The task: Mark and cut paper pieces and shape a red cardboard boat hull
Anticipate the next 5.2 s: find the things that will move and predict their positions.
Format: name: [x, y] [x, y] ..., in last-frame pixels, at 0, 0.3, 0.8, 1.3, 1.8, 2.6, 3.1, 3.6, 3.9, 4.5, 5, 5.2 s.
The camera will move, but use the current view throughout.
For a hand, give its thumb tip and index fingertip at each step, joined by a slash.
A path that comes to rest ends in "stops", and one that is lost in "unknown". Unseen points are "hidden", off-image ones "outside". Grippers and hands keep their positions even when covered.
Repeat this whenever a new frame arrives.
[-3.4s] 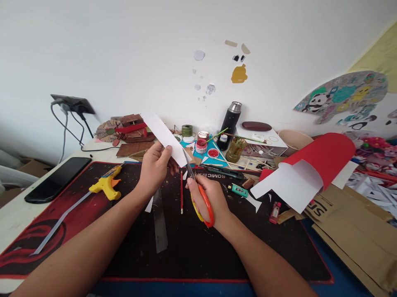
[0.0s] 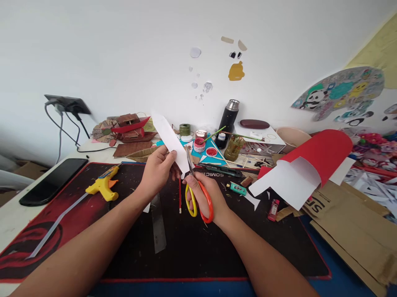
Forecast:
white pointed paper piece: [170, 142] [172, 142] [172, 143] [172, 143] [173, 143] [181, 147] [177, 151] [144, 132] [147, 131] [153, 133] [163, 136] [165, 138]
orange and yellow scissors: [195, 187] [197, 187] [197, 186] [197, 186] [197, 187] [199, 183] [198, 184] [188, 196] [183, 200] [187, 198] stops
left hand: [181, 151]/[177, 156] [182, 153]/[180, 157] [182, 153]/[181, 157] [183, 153]/[180, 158] [184, 153]/[181, 158] [190, 158]/[186, 162] [187, 155]/[183, 160] [154, 132]/[151, 139] [154, 133]/[154, 137] [160, 137]/[159, 139] [168, 141]/[171, 142] [170, 142]/[173, 142]
right hand: [186, 175]/[184, 186] [187, 174]/[185, 185] [188, 173]/[185, 185] [188, 173]/[185, 186] [188, 173]/[185, 186] [185, 174]/[192, 182] [184, 177]/[191, 184] [178, 182]/[175, 192] [175, 194]/[171, 196] [172, 191]/[175, 196] [169, 194]/[176, 199] [168, 195]/[176, 198]

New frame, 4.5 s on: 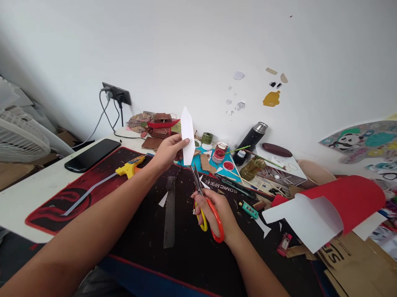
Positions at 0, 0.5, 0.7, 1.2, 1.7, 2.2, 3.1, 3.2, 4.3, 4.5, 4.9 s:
white pointed paper piece: [187, 136] [196, 142] [197, 143] [196, 141] [198, 143] stops
left hand: [194, 142]/[189, 142] [202, 147]/[199, 148] [203, 149]/[201, 148] [202, 148]/[200, 147] [204, 151]/[201, 149] stops
right hand: [194, 193]/[191, 199] [190, 196]/[192, 202] [190, 196]/[192, 201] [190, 196]/[191, 200] [190, 196]/[192, 202] [190, 196]/[192, 203] [191, 195]/[192, 202] [191, 195]/[192, 202] [191, 196]/[192, 203] [191, 196]/[192, 203] [192, 195]/[195, 207]

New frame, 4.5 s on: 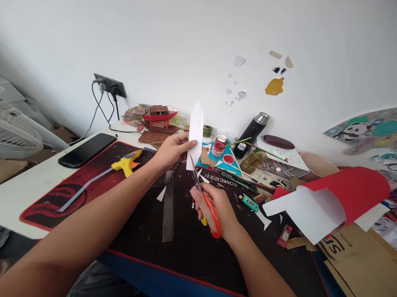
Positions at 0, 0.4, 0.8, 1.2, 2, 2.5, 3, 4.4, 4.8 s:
right hand: [189, 190]/[191, 197] [190, 189]/[194, 201] [190, 188]/[196, 202] [191, 188]/[197, 203] [191, 188]/[198, 203] [192, 187]/[198, 203] [191, 189]/[199, 203] [184, 200]/[189, 195] [184, 203]/[188, 196]

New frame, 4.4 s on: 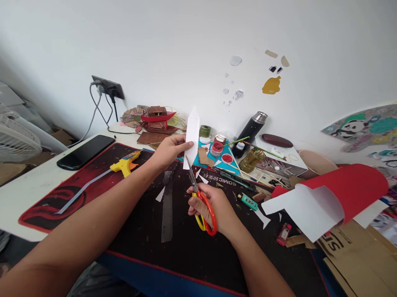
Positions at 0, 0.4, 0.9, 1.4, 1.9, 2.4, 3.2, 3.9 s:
left hand: [198, 144]/[196, 143] [198, 144]/[196, 144] [198, 145]/[196, 144] [194, 141]/[189, 141] [195, 142]/[191, 143] [199, 146]/[197, 146] [199, 146]/[196, 147] [200, 150]/[199, 150]
right hand: [182, 200]/[187, 195] [182, 203]/[186, 196] [186, 201]/[185, 195] [188, 191]/[185, 195] [189, 188]/[187, 194] [192, 186]/[190, 198] [190, 187]/[190, 199] [188, 187]/[194, 201]

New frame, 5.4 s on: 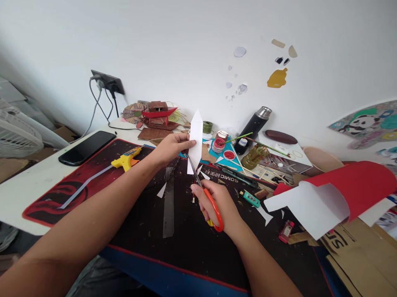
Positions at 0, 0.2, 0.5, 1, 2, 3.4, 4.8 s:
white pointed paper piece: [196, 140] [196, 140] [196, 140] [196, 142] [185, 138] [185, 135] [187, 139]
orange and yellow scissors: [204, 194] [204, 194] [204, 194] [205, 194] [214, 186] [226, 205] [226, 205]
white triangular paper scrap: hidden hidden hidden hidden [146, 206] [146, 206] [188, 179]
left hand: [201, 143]/[197, 146] [201, 143]/[196, 146] [201, 143]/[197, 146] [201, 144]/[196, 148] [191, 139]/[186, 143] [189, 137]/[186, 138] [191, 140]/[187, 144]
right hand: [190, 184]/[199, 200] [190, 184]/[199, 200] [190, 185]/[199, 201] [191, 185]/[199, 200] [204, 176]/[207, 189] [176, 202]/[180, 195] [188, 182]/[191, 184]

